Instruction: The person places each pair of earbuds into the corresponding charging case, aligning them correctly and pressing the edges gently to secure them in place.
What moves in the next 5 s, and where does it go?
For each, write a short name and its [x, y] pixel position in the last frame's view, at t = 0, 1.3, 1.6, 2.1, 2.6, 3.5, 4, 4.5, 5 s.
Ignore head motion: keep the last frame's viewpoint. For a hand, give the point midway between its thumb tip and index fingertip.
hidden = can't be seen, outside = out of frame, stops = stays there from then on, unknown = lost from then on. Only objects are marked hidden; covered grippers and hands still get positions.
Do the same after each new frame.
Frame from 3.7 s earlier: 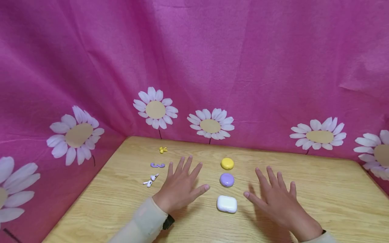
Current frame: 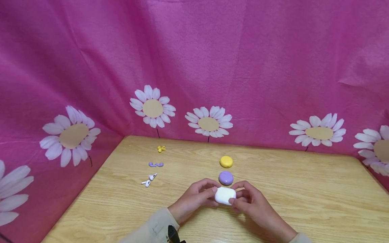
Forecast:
right hand: [231, 192] [228, 194] [227, 193] [228, 193] [229, 191] [228, 193] [228, 193] [231, 193] [228, 199]

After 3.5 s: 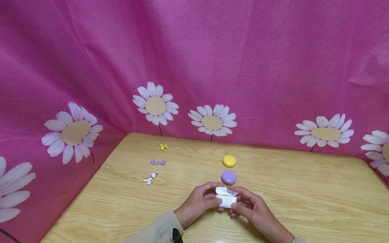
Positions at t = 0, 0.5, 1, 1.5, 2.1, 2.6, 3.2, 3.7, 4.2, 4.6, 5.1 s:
left hand: [225, 190] [225, 190] [225, 189] [225, 189] [225, 189] [218, 181] [184, 161] [161, 165] [160, 170] stops

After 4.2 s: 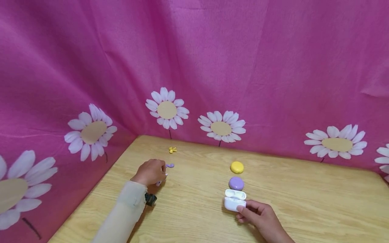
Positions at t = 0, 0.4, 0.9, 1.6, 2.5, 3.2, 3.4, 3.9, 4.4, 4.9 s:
white earbud: [165, 175] [166, 175] [167, 175] [172, 171] [196, 172] [210, 176] [218, 178] [228, 181] [227, 184] [228, 185]
left hand: [169, 173] [170, 175] [170, 173] [178, 171] [202, 173] [213, 175] [221, 177] [232, 181] [229, 182] [230, 183]

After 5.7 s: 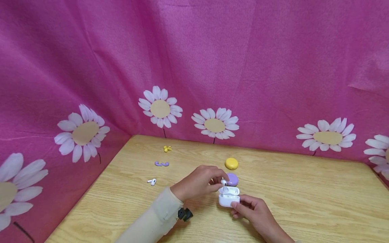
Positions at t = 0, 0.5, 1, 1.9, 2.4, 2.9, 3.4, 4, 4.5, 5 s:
white earbud: [224, 182] [223, 182] [222, 181] [231, 190] [232, 192] hidden hidden hidden hidden [233, 194]
left hand: [227, 181] [226, 182] [227, 183] [232, 189] [234, 190] [235, 195] [235, 194] [236, 194] [235, 192] [229, 185]

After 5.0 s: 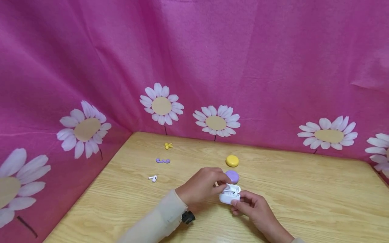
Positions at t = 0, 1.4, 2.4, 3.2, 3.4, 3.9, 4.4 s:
white earbud: [154, 178] [154, 178] [154, 178] [156, 177] [158, 177] [165, 171] [179, 174]
left hand: [230, 182] [164, 168] [160, 175] [161, 177] [162, 177] [172, 174] [186, 176]

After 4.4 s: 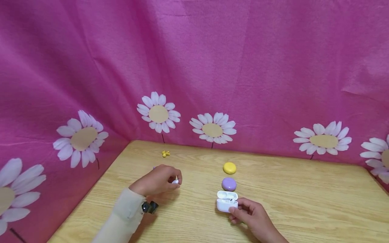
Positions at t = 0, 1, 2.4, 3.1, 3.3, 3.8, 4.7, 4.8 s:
white earbud: [176, 181] [189, 179] [215, 189] [217, 194] [218, 195] [220, 200] stops
left hand: [183, 183] [194, 178] [216, 187] [219, 191] [220, 192] [223, 196] stops

